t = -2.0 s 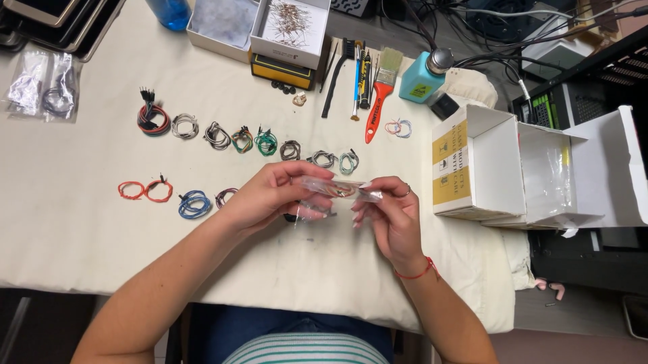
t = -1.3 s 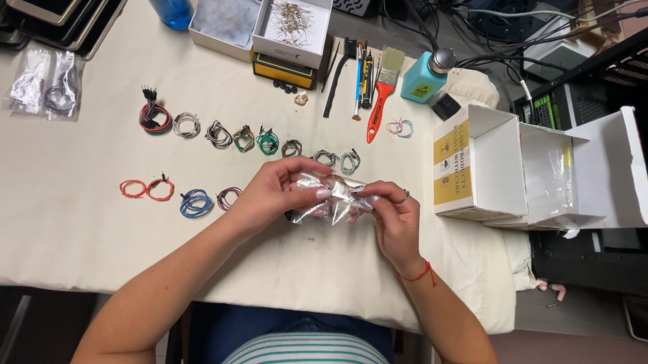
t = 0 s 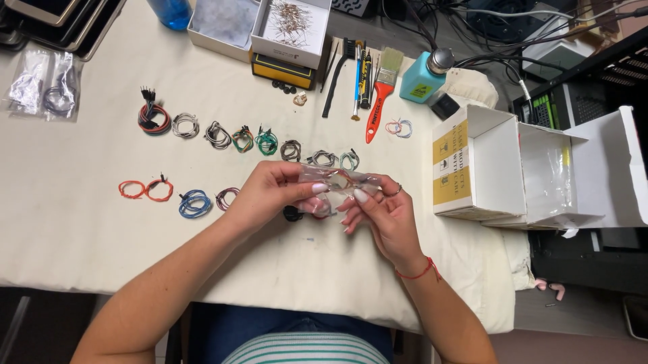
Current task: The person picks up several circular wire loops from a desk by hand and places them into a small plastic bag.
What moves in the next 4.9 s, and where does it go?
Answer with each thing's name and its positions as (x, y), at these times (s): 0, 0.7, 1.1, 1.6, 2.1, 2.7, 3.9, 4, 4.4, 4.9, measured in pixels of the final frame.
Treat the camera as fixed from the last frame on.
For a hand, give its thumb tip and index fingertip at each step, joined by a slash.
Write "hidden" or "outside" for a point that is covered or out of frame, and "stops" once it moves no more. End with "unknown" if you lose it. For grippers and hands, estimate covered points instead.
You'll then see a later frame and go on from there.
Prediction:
rolled clear plastic bag with wire loops: (339, 183) (340, 190) (331, 169) (167, 48) (94, 76) (95, 86) (89, 95) stops
clear plastic bag: (549, 174) (549, 174) (549, 174) (549, 174) (549, 174) (549, 174) (549, 174) (549, 174) (577, 160) (556, 172)
left hand: (323, 190)/(327, 177) (316, 180)/(330, 173) (306, 173)/(310, 153) (149, 73)/(138, 65) (88, 86)/(78, 86) (91, 105)/(68, 111) (257, 129)/(244, 151) (259, 126)/(246, 148) (257, 126)/(248, 145) (246, 121)/(236, 142)
right hand: (358, 195)/(356, 179) (369, 194)/(353, 192) (374, 187)/(372, 164) (366, 183)/(367, 168) (364, 178)/(364, 164) (367, 179)/(367, 166) (545, 166)/(531, 156) (553, 160)/(543, 153) (595, 180)/(593, 171) (572, 195)/(569, 190)

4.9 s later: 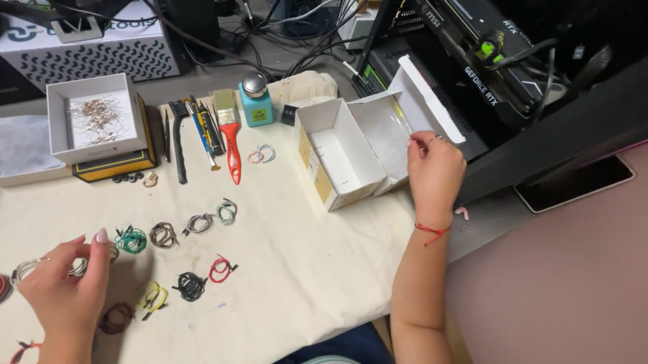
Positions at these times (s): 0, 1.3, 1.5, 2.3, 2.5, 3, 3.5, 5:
clear plastic bag: (391, 133) (330, 220) (244, 283) (161, 240) (181, 244) (168, 235) (155, 240) (152, 243)
left hand: (98, 235)/(99, 260) (208, 274)/(197, 257) (256, 311)/(207, 248) outside (125, 253)/(108, 252) (192, 266)/(191, 256) (165, 264)/(170, 253) (172, 262)/(162, 263)
right hand: (415, 144)/(412, 140) (346, 197)/(328, 211) (248, 268)/(240, 276) (231, 231)/(250, 235) (222, 225)/(238, 234) (217, 237)/(234, 240) (246, 222)/(249, 213) (237, 214)/(241, 208)

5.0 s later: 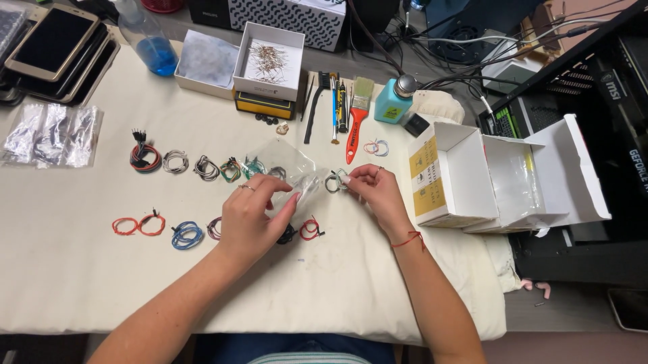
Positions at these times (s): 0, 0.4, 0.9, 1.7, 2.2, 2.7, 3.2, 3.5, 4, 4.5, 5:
clear plastic bag: (287, 172) (288, 165) (300, 172) (335, 183) (349, 189) (344, 200) (339, 174) (333, 172) (349, 189) stops
green and white wire loop: (341, 179) (339, 178) (303, 192) (337, 186) (329, 199) hidden hidden hidden hidden hidden hidden
dark grey wire loop: (332, 184) (332, 184) (332, 184) (332, 184) (332, 184) (332, 184) (339, 176) (343, 170) (400, 143) (356, 168) (356, 165)
left hand: (294, 195)/(287, 192) (290, 195)/(288, 187) (299, 207)/(303, 191) (313, 179)/(337, 167) (322, 172)/(321, 168) (278, 185)/(311, 180) (308, 165)/(305, 169) (306, 157)/(302, 162) (324, 173)/(316, 179) (329, 179)/(320, 185) (329, 176)/(318, 184)
right hand: (344, 182)/(347, 179) (341, 180)/(343, 175) (310, 193)/(310, 190) (353, 190)/(353, 184) (366, 179)/(374, 179) (417, 151)/(389, 151) (343, 168)/(337, 169) (341, 169)/(342, 162) (412, 146)/(426, 147) (371, 171)/(381, 167) (376, 169)/(379, 164)

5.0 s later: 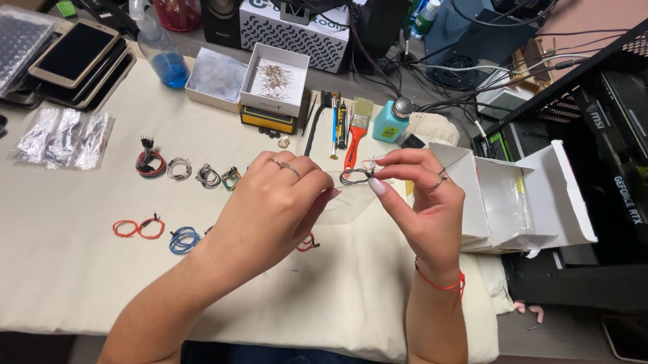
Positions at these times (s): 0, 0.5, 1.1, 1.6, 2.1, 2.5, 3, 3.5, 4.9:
clear plastic bag: (346, 200) (344, 198) (336, 193) (359, 183) (364, 191) (364, 192) (375, 197) (367, 182) (327, 200)
green and white wire loop: hidden hidden (324, 209) (304, 221) (302, 237) (305, 234) (329, 238) (306, 233) (249, 212)
dark grey wire loop: (355, 176) (347, 184) (330, 205) (307, 223) (307, 242) (307, 239) (355, 246) (309, 238) (253, 232)
left hand: (330, 187)/(319, 193) (331, 186)/(318, 192) (331, 195)/(335, 127) (338, 197)/(339, 196) (333, 208)/(337, 199) (341, 205)/(345, 192) (365, 232)/(371, 225) (342, 193)/(345, 195) (309, 185)/(305, 191)
right hand: (374, 182)/(377, 177) (378, 187)/(370, 180) (375, 184)/(376, 182) (410, 169)/(418, 171) (456, 156)/(447, 150) (411, 166)/(439, 150) (440, 165)/(459, 163) (442, 156)/(462, 149) (403, 201)/(407, 169)

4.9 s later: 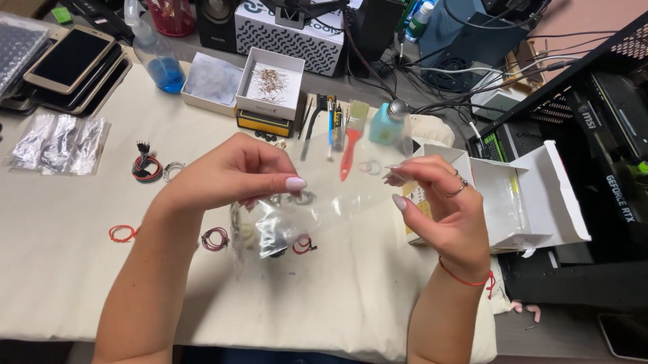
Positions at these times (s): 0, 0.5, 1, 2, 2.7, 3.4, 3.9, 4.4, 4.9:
clear plastic bag: (319, 202) (322, 213) (328, 225) (327, 267) (323, 261) (313, 269) (304, 254) (346, 216) (416, 159)
green and white wire loop: (241, 214) (238, 214) (297, 251) hidden (308, 275) (304, 256) (302, 244) (319, 258) (332, 227)
dark grey wire loop: (246, 235) (242, 237) (295, 259) hidden (330, 280) hidden hidden (349, 261) (358, 241)
left hand: (301, 188)/(297, 193) (314, 198)/(314, 185) (333, 211)/(334, 210) (339, 244)/(333, 246) (338, 223)/(338, 221) (338, 228)/(340, 208) (313, 204)/(322, 171) (326, 206)/(300, 109) (345, 228)/(350, 222)
right hand: (395, 202)/(399, 170) (392, 199)/(402, 195) (369, 210)/(368, 212) (368, 241)/(367, 245) (332, 252)/(343, 230) (331, 249)/(333, 247) (326, 248)/(337, 256) (394, 207)/(387, 224) (492, 143)/(473, 153)

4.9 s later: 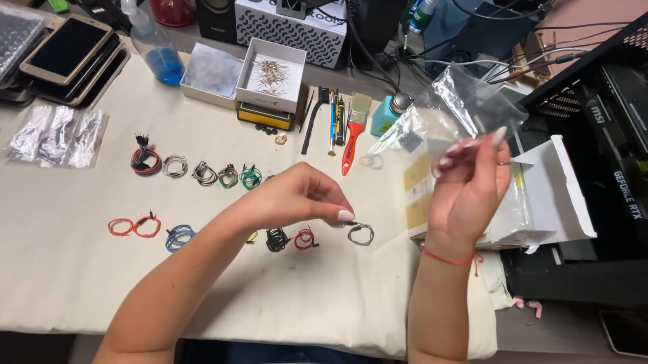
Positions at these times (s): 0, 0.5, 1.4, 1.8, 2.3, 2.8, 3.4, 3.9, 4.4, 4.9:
clear plastic bag: (420, 152) (350, 160) (360, 163) (360, 173) (363, 176) (366, 181) (354, 180) (347, 185) (342, 193) (341, 199)
green and white wire loop: (334, 219) (326, 160) (339, 160) (345, 164) (345, 162) (356, 172) (339, 174) stops
dark grey wire loop: (360, 235) (356, 162) (378, 160) (382, 167) (386, 167) (395, 171) (377, 175) (375, 170) (373, 173) (373, 179)
left hand: (348, 221)/(352, 215) (329, 152)/(336, 142) (325, 160)/(320, 157) (320, 162)/(317, 157) (324, 160)/(321, 148) (331, 179)/(304, 135) (319, 157)/(330, 160) (316, 158)/(327, 160) (337, 181)/(335, 170) (334, 182)/(340, 169)
right hand: (499, 135)/(478, 146) (368, 165)/(364, 154) (399, 159)/(402, 160) (413, 172)/(407, 165) (423, 167)/(417, 171) (433, 165)/(428, 173) (414, 172)/(411, 180) (379, 172)/(392, 141) (375, 181)/(388, 171) (379, 188)/(396, 181)

